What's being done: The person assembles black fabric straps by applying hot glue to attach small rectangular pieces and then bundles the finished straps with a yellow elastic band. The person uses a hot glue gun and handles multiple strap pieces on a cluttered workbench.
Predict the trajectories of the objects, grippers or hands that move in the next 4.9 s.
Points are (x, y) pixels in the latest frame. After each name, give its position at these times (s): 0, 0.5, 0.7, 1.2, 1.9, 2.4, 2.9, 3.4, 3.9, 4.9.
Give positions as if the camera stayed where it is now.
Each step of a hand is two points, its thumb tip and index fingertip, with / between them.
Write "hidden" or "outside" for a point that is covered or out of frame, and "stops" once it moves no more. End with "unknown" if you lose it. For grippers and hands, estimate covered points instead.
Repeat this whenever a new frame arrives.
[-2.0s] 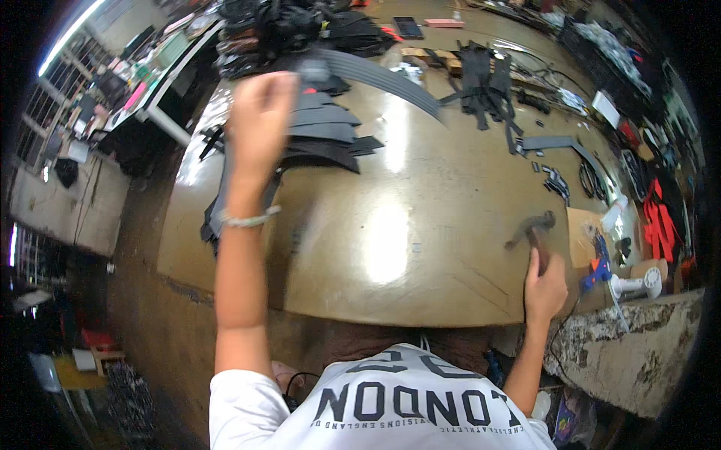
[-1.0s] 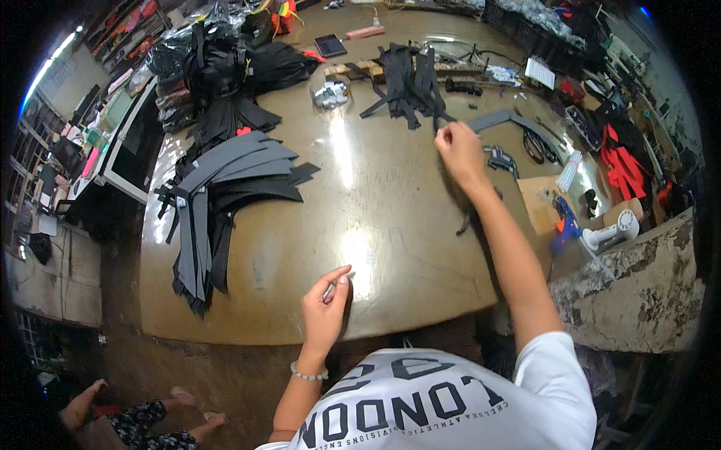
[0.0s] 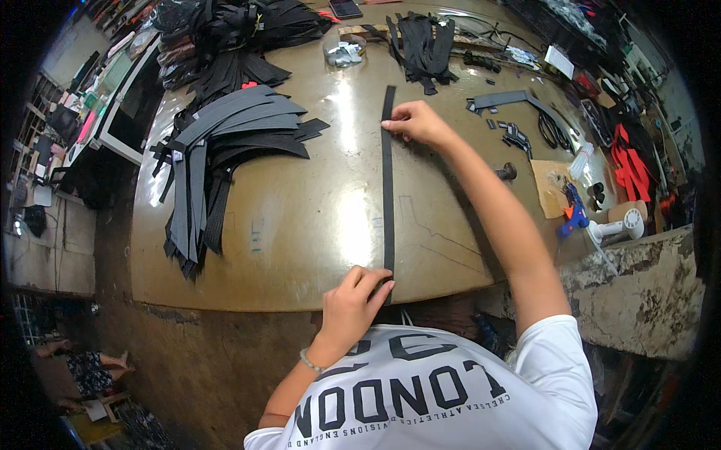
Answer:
narrow black strap: (388, 186) (383, 196) (382, 197) (381, 192) (380, 194) (381, 193) (381, 190) (396, 224) (397, 240) (398, 255)
blue hot glue gun: (576, 210) (576, 210) (576, 210) (577, 209) (576, 202) (588, 195) (583, 198) (580, 204) stops
left hand: (391, 285)/(384, 279) (392, 305)/(389, 294) (394, 304)/(391, 292) (393, 302)/(391, 292) (394, 301)/(390, 292) (392, 302)/(388, 294) (392, 304)/(389, 295) (379, 337)/(381, 330) (377, 341)/(377, 332) (409, 362)/(417, 355)
right hand: (381, 126)/(389, 128) (388, 176)/(386, 168) (383, 171)/(383, 159) (581, 214)/(579, 233) (570, 202)/(578, 220) (578, 207)/(592, 207) (572, 202)/(585, 204) (423, 253)/(404, 272) (410, 196)/(397, 188) (370, 219)/(378, 209)

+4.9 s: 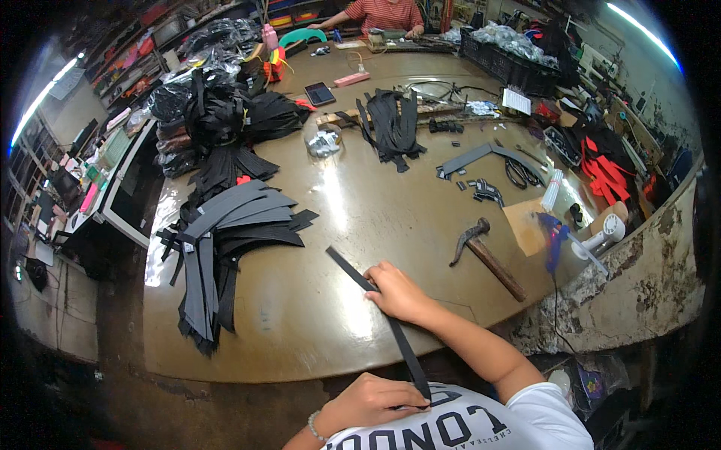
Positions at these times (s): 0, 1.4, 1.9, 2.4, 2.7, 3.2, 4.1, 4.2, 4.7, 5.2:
narrow black strap: (392, 321) (369, 268) (370, 270) (369, 271) (375, 272) (375, 266) stops
blue hot glue gun: (555, 234) (555, 234) (555, 234) (555, 234) (555, 234) (555, 234) (421, 270) (420, 264) (548, 225) (554, 238)
left hand: (416, 409)/(422, 401) (396, 359)/(391, 356) (398, 358)/(394, 349) (398, 360)/(395, 350) (398, 362)/(394, 352) (397, 365)/(395, 357) (399, 363)/(395, 353) (400, 362)/(396, 353) (398, 365)/(394, 357) (397, 367)/(392, 358)
right hand: (364, 293)/(371, 283) (352, 228)/(355, 204) (390, 256)/(389, 243) (386, 297)/(375, 278) (388, 295)/(376, 277) (559, 244)/(572, 241) (421, 282)/(428, 256) (419, 277)/(426, 251) (536, 227)/(544, 227) (492, 144)/(495, 143)

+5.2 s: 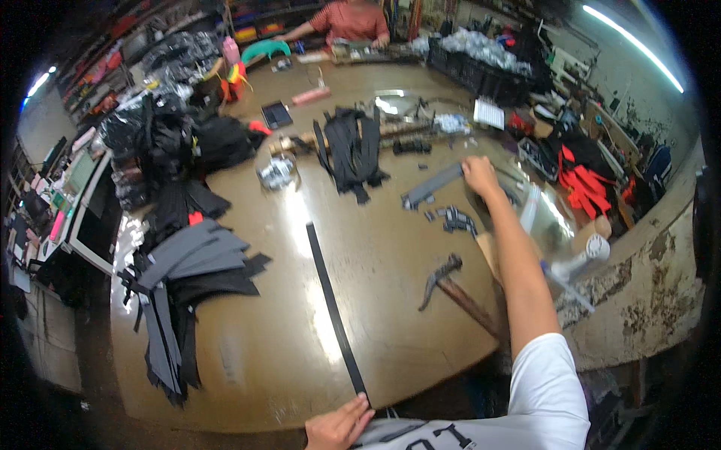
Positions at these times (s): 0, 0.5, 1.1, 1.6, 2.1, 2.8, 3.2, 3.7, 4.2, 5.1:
blue hot glue gun: (545, 270) (545, 270) (545, 270) (545, 270) (545, 270) (532, 256) (386, 317) (372, 313) (448, 284) (529, 264)
grey V-shaped strap: (469, 166) (470, 169) (378, 215) (344, 332) stops
left hand: (369, 413)/(363, 406) (370, 411)/(363, 403) (371, 406)/(366, 397) (372, 408)/(366, 397) (375, 412)/(367, 400) (338, 356)/(336, 341) (337, 353)/(332, 337) stops
right hand: (462, 163)/(466, 162) (464, 177)/(469, 167) (384, 233)/(375, 201) (351, 334)/(349, 319) (353, 337)/(348, 323) (526, 258)/(541, 255) (393, 318)/(405, 297) (371, 318)/(387, 292) (457, 292)/(462, 284) (393, 212)/(399, 209)

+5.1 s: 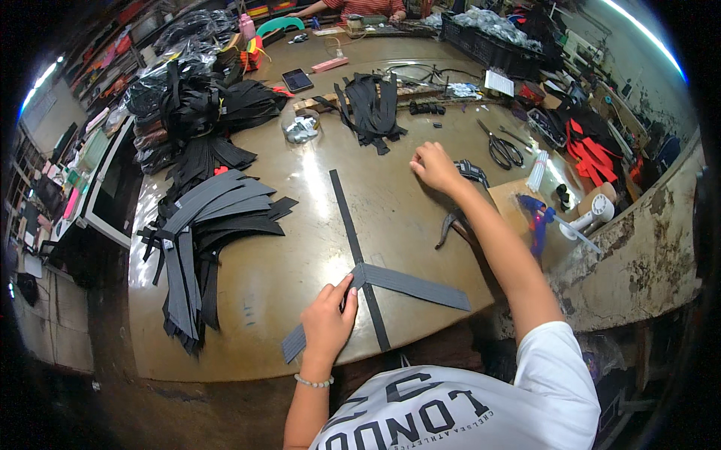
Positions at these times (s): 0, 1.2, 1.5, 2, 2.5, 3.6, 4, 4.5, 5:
narrow black strap: (356, 252) (361, 281) (361, 282) (362, 281) (364, 281) (362, 270) (363, 274) stops
grey V-shaped strap: (362, 273) (367, 300) (368, 300) (368, 299) (370, 300) (374, 304) (373, 303) (370, 304) (369, 306)
small black label: hidden (407, 307) (404, 312) hidden hidden hidden hidden (363, 307) (361, 309)
small white label: hidden (316, 336) (344, 314) (346, 315) (348, 315) (353, 318) hidden hidden hidden
left hand: (354, 292)/(351, 279) (336, 319)/(334, 324) (361, 305)/(350, 306) (362, 305)/(352, 303) (365, 308)/(358, 302) (368, 310)/(363, 301) (373, 311)/(367, 294) (358, 311)/(356, 297) (348, 322)/(345, 312)
right hand: (410, 164)/(416, 162) (392, 306)/(397, 301) (393, 310)/(396, 304) (403, 362)/(382, 349) (382, 360)/(375, 342) (374, 293)/(370, 291) (369, 268)/(378, 261) (392, 328)/(371, 308) (476, 241)/(488, 236)

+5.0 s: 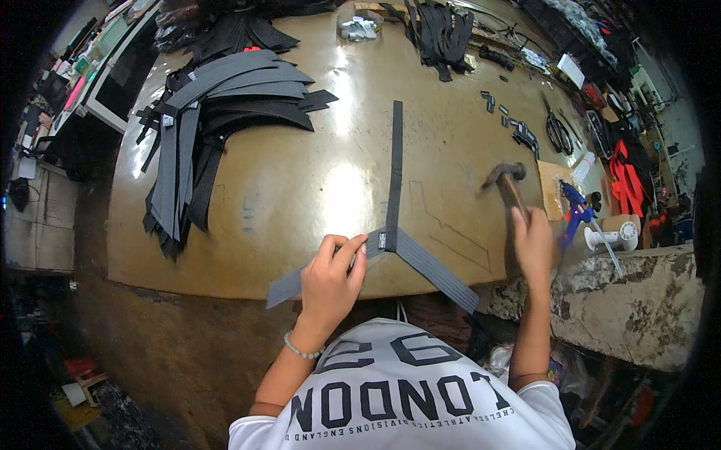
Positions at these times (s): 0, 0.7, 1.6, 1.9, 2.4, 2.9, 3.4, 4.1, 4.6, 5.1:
claw hammer with wooden handle: (514, 200) (464, 241) (511, 202) stops
narrow black strap: (394, 202) (394, 202) (409, 202) (400, 216) (404, 243) (400, 260) (403, 269) (409, 238) stops
blue hot glue gun: (577, 208) (577, 208) (577, 208) (577, 208) (577, 208) (577, 208) (578, 202) (455, 199) (574, 191) (583, 212)
grey V-shaped strap: (391, 238) (390, 239) (405, 249) (394, 242) (398, 240) (399, 236) (401, 240) (400, 215) stops
left hand: (362, 251)/(362, 239) (366, 258)/(361, 243) (390, 242)/(382, 230) (384, 239)/(377, 237) (387, 238)/(388, 226) (383, 243)/(401, 222) (384, 254)/(386, 238) (384, 233)/(386, 219) (378, 232)/(365, 195) (380, 214)/(397, 192)
right hand: (517, 207)/(527, 207) (467, 258)/(479, 253) (395, 230)/(389, 225) (406, 234)/(397, 205) (409, 255)/(402, 232) (414, 322)/(400, 308) (568, 198)/(577, 199) (446, 215)/(461, 187) (564, 198)/(566, 197) (410, 253)/(406, 234)

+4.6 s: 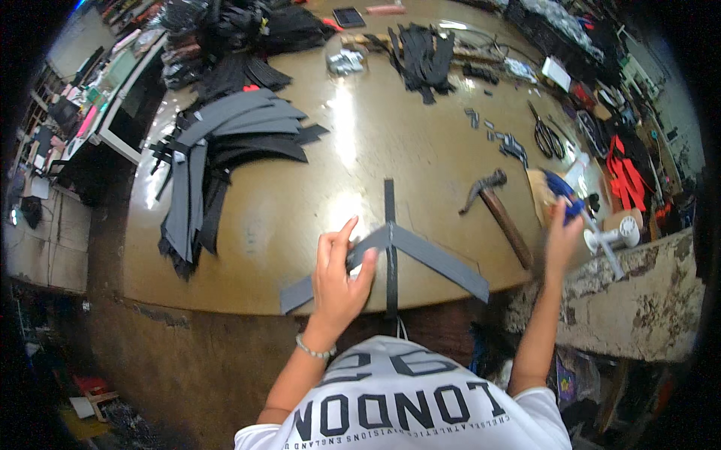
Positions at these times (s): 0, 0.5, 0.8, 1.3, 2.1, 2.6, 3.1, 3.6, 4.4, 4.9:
blue hot glue gun: (564, 195) (577, 214) stops
small white label: hidden (378, 282) (386, 245) (403, 257) (403, 266) (399, 274) (402, 267) (392, 244) (389, 239) (390, 235)
left hand: (366, 250)/(353, 218) (360, 232)/(383, 213) (380, 254)/(380, 243) (390, 258)/(394, 243) (387, 273)/(393, 256) (395, 282)/(395, 275) (394, 271)/(394, 268) (386, 246)/(377, 247) (372, 260)/(367, 239) (378, 244)/(369, 235)
right hand: (555, 202)/(559, 202) (393, 267)/(390, 250) (414, 233)/(403, 221) (418, 240)/(400, 231) (417, 261)/(403, 269) (410, 278)/(403, 277) (411, 270)/(403, 269) (400, 250)/(408, 252) (396, 243)/(407, 249) (400, 244)/(410, 241)

